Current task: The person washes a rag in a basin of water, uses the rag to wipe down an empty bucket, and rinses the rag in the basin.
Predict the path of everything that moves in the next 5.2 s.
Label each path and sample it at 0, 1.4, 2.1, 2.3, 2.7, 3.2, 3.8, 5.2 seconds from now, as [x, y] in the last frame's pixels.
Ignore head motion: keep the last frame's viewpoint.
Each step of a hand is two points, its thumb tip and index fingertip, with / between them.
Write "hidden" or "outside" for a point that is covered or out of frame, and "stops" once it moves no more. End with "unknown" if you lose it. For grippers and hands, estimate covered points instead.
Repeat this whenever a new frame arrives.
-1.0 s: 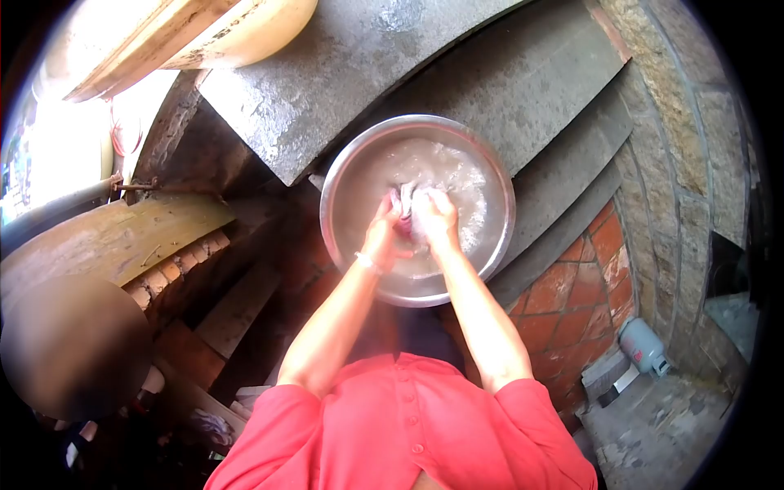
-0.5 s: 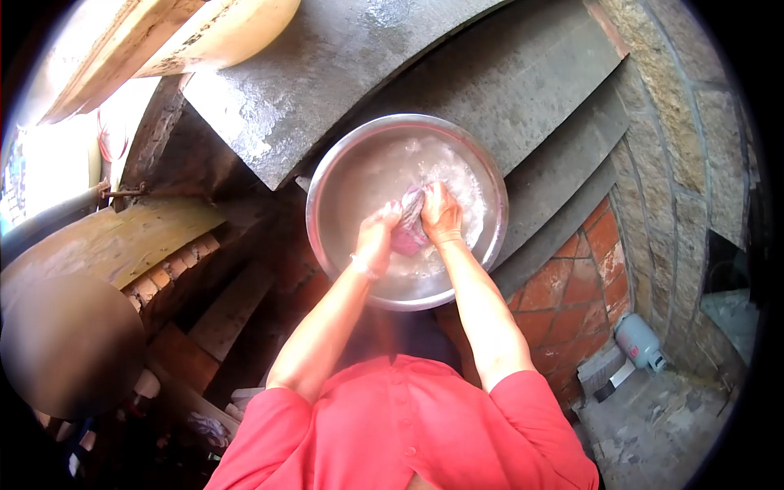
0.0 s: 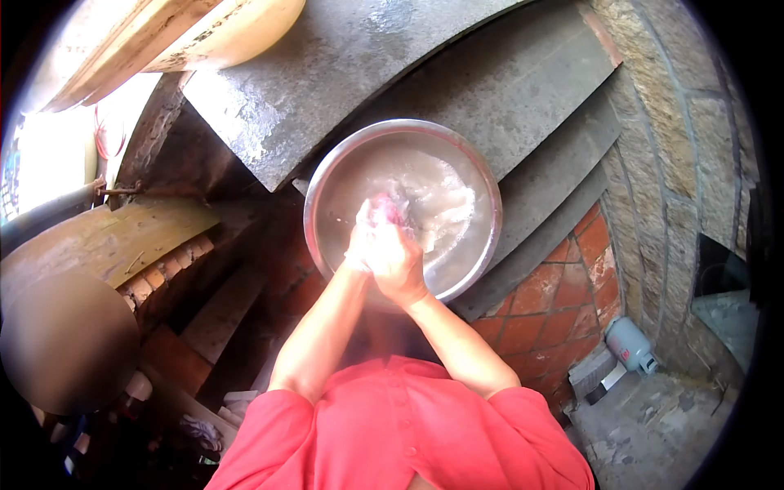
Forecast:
pink and white rag: [387, 211] [400, 223] [378, 242] [396, 243] [405, 240] [395, 261] [402, 255] [351, 296]
left hand: [376, 204]/[391, 202] [390, 237]/[386, 220] [385, 232]/[393, 232] [388, 240]/[397, 231] [414, 268]/[402, 256] [365, 225]/[397, 217] [420, 220]/[412, 225] [333, 243]/[333, 229]
right hand: [377, 235]/[383, 220] [402, 224]/[404, 206] [381, 287]/[374, 276] [412, 250]/[409, 231] [415, 244]/[404, 235] [421, 265]/[392, 264] [386, 275]/[382, 267] [374, 275]/[382, 238]

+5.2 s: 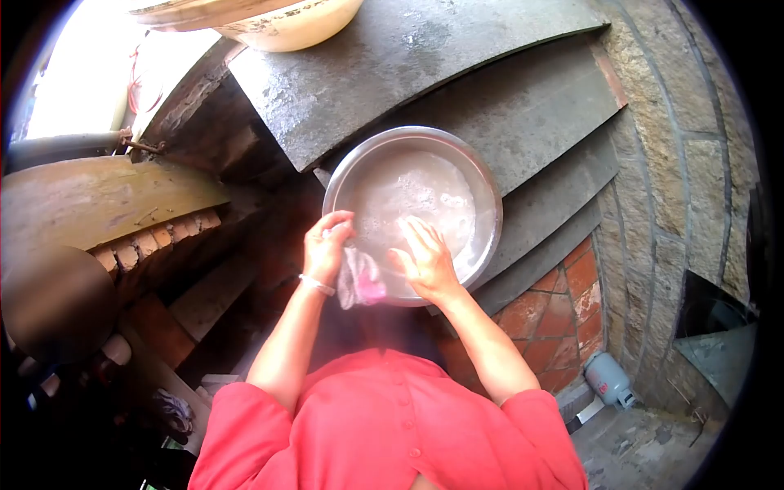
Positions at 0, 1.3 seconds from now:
pink and white rag: [359, 278] [338, 272]
left hand: [349, 226]/[351, 214] [337, 221]/[334, 225]
right hand: [385, 258]/[396, 226] [482, 261]/[485, 267]

